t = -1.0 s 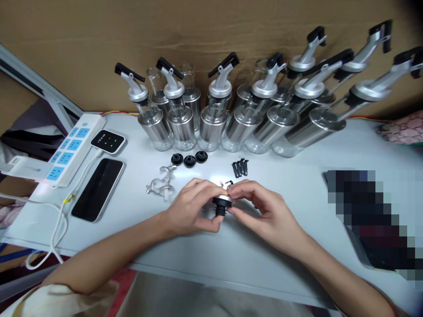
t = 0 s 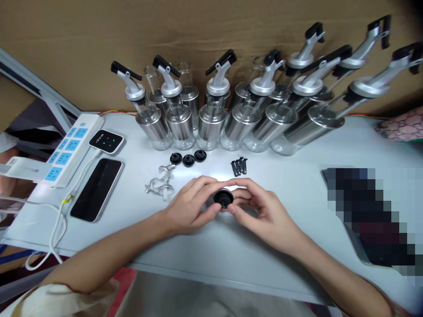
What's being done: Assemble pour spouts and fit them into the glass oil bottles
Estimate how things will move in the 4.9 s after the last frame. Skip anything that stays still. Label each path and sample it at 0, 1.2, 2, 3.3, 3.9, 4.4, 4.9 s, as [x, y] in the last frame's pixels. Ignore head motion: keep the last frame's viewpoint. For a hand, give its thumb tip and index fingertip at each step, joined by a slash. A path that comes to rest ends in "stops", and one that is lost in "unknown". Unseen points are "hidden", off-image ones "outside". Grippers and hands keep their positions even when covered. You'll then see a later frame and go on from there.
silver pour spout with black stopper: [223, 198] [220, 213] [225, 194] [215, 195] [219, 201] [216, 204] [216, 204]
black spout lever: [234, 168] [234, 168] [234, 168] [234, 184] [236, 180] [227, 190] [226, 191]
left hand: [220, 206]/[234, 184] [211, 225]/[231, 200] [220, 208]/[226, 194] [211, 204]/[223, 202] [215, 215]/[220, 185] [214, 218]/[223, 180] [215, 214]/[229, 183]
right hand: [228, 206]/[223, 188] [230, 223]/[223, 219] [230, 209]/[230, 196] [236, 192]/[236, 195] [242, 186]/[244, 193] [233, 197]/[240, 207] [233, 200]/[237, 209]

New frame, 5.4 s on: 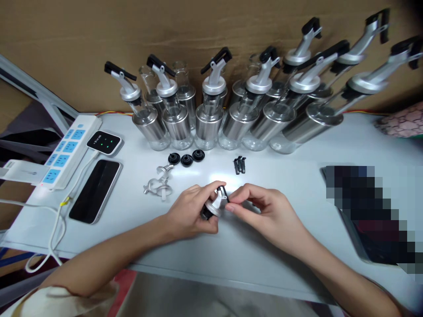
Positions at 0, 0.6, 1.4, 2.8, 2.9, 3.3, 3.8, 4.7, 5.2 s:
silver pour spout with black stopper: [214, 204] [214, 205] [213, 207] [245, 190] [246, 189] [247, 197] [233, 210] [235, 192] [236, 196]
black spout lever: [223, 192] [221, 193] [220, 193] [245, 176] [246, 175] [238, 184] [223, 202] [222, 200] [219, 201]
left hand: [208, 216]/[226, 187] [207, 215]/[224, 188] [209, 217]/[222, 187] [223, 221]/[238, 198] [223, 221]/[240, 200] [220, 212]/[230, 194] [220, 201]/[226, 198] [216, 201]/[220, 194] [216, 201]/[220, 195]
right hand: [227, 205]/[234, 211] [225, 207]/[233, 211] [221, 209]/[232, 212] [246, 179]/[242, 187] [249, 177]/[245, 186] [239, 185]/[243, 196] [222, 212]/[229, 200] [222, 204]/[230, 183] [224, 205]/[226, 188]

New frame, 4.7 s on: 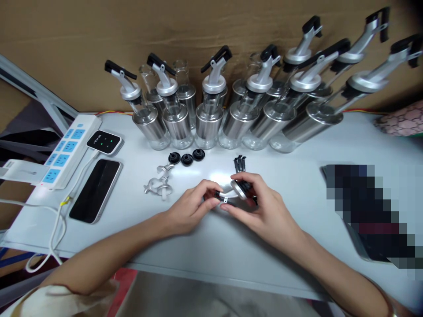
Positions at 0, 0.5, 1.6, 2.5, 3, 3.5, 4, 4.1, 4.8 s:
silver pour spout with black stopper: [235, 191] [236, 195] [225, 213] [243, 193] [275, 154] [299, 45] outside hidden [239, 135]
black spout lever: [222, 199] [220, 200] [221, 202] [242, 176] hidden hidden hidden hidden hidden
glass oil bottle with steel sleeve: [238, 93] [238, 93] [238, 93] [238, 93] [238, 93] [242, 85] [256, 37] hidden [216, 198]
left hand: [217, 200]/[220, 193] [216, 200]/[220, 194] [218, 195]/[207, 210] [227, 211]/[230, 207] [224, 206]/[229, 213] [227, 208]/[196, 213] [226, 202]/[205, 206] [215, 190]/[207, 195] [216, 234]/[231, 211]
right hand: [222, 203]/[231, 182] [224, 204]/[226, 187] [225, 219]/[219, 204] [242, 178]/[241, 185] [249, 151]/[255, 153] [240, 64]/[251, 60] outside unknown

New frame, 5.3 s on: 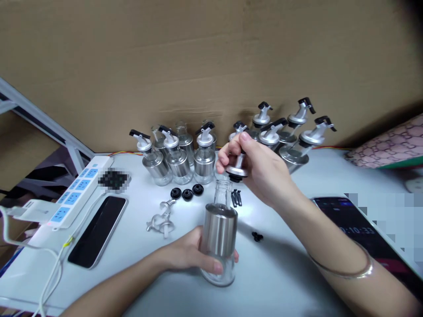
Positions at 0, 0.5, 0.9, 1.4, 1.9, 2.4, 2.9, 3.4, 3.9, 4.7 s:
silver pour spout with black stopper: [238, 167] [232, 167] [227, 173] [223, 171] [206, 166] [210, 169] [206, 169] [202, 170] [205, 174] [208, 179]
black spout lever: hidden hidden hidden hidden [208, 152] hidden hidden hidden [205, 160] [210, 163]
glass oil bottle with steel sleeve: [219, 235] [218, 233] [221, 237] [217, 233] [209, 224] [211, 228] [207, 227] [206, 230] [207, 231] [210, 236]
left hand: [226, 276]/[235, 254] [223, 273]/[233, 252] [227, 281]/[235, 257] [225, 272]/[230, 252] [215, 253]/[223, 240] [216, 258]/[224, 240] [211, 257]/[222, 245] [213, 260]/[223, 254] [216, 259]/[223, 252] [219, 268]/[226, 252]
right hand: [234, 129]/[238, 156] [238, 125]/[236, 154] [228, 132]/[228, 163] [227, 150]/[219, 158] [216, 177]/[208, 162] [226, 171]/[214, 172] [191, 196]/[205, 167] [184, 211]/[196, 168] [191, 208]/[200, 176] [196, 189]/[204, 183]

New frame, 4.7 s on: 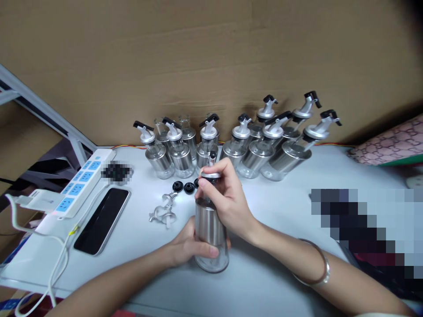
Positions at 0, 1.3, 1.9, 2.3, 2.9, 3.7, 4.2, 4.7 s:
silver pour spout with black stopper: [211, 172] [266, 127] [242, 112] stops
black spout lever: [213, 156] [282, 117] [244, 102] stops
glass oil bottle with steel sleeve: [211, 226] [245, 147] [231, 139] stops
silver spout body: [169, 199] [169, 199] [169, 199] [169, 199] [169, 199] [173, 195] [221, 205] [220, 206]
left hand: [220, 255]/[226, 241] [211, 207]/[218, 208] [212, 207]/[217, 209] [215, 210]/[219, 210] [225, 223]/[222, 227] [224, 222]/[222, 226] [225, 219]/[224, 224] [222, 219]/[226, 225]
right hand: [199, 181]/[207, 175] [246, 136]/[251, 131] [229, 146]/[224, 132] [226, 146]/[227, 130] [190, 182]/[186, 184] [177, 198]/[177, 199] [229, 212]/[226, 210] [253, 214]/[253, 220]

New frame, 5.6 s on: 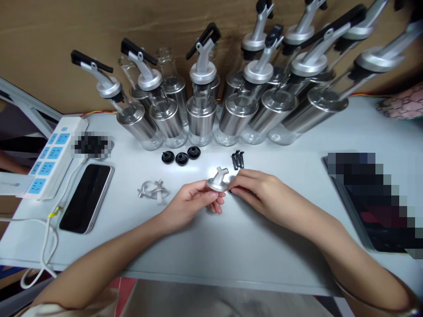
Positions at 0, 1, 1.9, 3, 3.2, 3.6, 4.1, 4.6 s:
silver spout body: [219, 180] [204, 169] [219, 182] [219, 184] [220, 184] [222, 189] [235, 177] [244, 170]
small black spout tip plug: hidden [218, 193] [235, 175] [235, 176] [234, 177] [240, 182] [257, 176] [265, 164]
black ribbed stopper: [182, 158] [182, 158] [182, 158] [182, 158] [182, 158] [182, 158] [183, 160] [201, 174]
left hand: [220, 195]/[223, 197] [208, 178]/[206, 188] [219, 194]/[214, 203] [219, 194]/[211, 206] [219, 194]/[210, 208] [217, 200]/[213, 210] [177, 167]/[188, 153] [198, 181]/[198, 172]
right hand: [233, 187]/[228, 194] [220, 196]/[214, 189] [239, 180]/[237, 178] [239, 182]/[229, 182] [238, 182]/[229, 181] [235, 186]/[236, 184] [246, 180]/[253, 177] [255, 168]/[255, 162]

